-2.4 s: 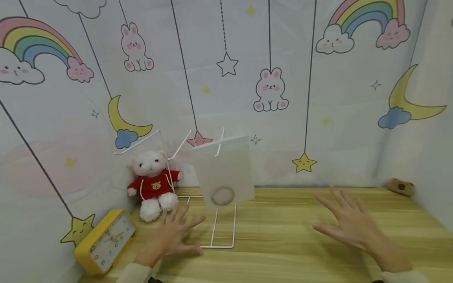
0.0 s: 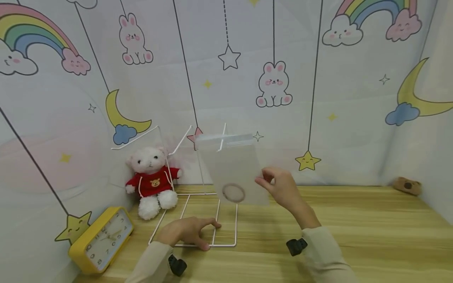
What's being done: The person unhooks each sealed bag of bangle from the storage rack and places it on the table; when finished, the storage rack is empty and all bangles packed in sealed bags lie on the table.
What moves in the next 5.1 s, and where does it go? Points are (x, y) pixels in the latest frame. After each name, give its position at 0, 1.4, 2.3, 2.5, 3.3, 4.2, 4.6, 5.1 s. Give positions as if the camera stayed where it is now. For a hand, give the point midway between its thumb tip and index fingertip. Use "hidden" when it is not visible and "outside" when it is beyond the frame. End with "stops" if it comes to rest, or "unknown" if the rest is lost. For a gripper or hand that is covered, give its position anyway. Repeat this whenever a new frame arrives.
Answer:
sealed bag with dark brownish bangle: (236, 171) (254, 172) (273, 157) (281, 151) (297, 155) (287, 191) (282, 202) (274, 214)
right hand: (253, 181) (271, 167) (299, 153) (307, 150) (313, 151) (292, 173) (285, 185) (281, 204)

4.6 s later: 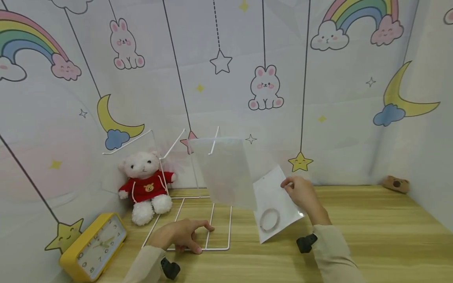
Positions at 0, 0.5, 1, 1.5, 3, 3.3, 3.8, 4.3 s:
sealed bag with dark brownish bangle: (275, 203) (267, 215) (265, 218) (265, 222) stops
sealed bag with pale cream bangle: (225, 173) (225, 173) (225, 173) (225, 173) (233, 176) (238, 173) (245, 169) (250, 173)
right hand: (279, 186) (275, 205) (276, 212) (266, 204) (248, 180) (255, 170) (263, 163) (267, 165)

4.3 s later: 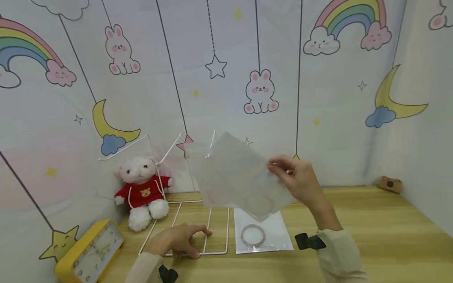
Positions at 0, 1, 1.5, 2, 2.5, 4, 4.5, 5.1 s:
sealed bag with pale cream bangle: (245, 176) (267, 148) (306, 159) (314, 190) (319, 203) (320, 225) stops
right hand: (263, 167) (298, 148) (316, 152) (316, 170) (318, 182) unknown

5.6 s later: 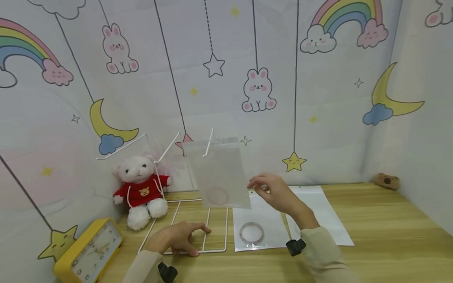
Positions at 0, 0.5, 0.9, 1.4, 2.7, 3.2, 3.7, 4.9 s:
sealed bag with pink bangle: (217, 173) (218, 174) (222, 176) (235, 173) (248, 183) (258, 169) (306, 164) (354, 184)
right hand: (248, 187) (238, 190) (233, 190) (244, 180) (262, 175) (280, 167) (325, 162) (364, 171)

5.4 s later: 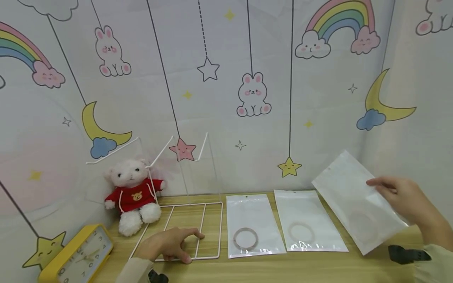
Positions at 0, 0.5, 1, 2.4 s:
sealed bag with pink bangle: (359, 202) (364, 213) (364, 220) (367, 226)
right hand: (363, 184) (367, 192) (374, 205) (376, 208)

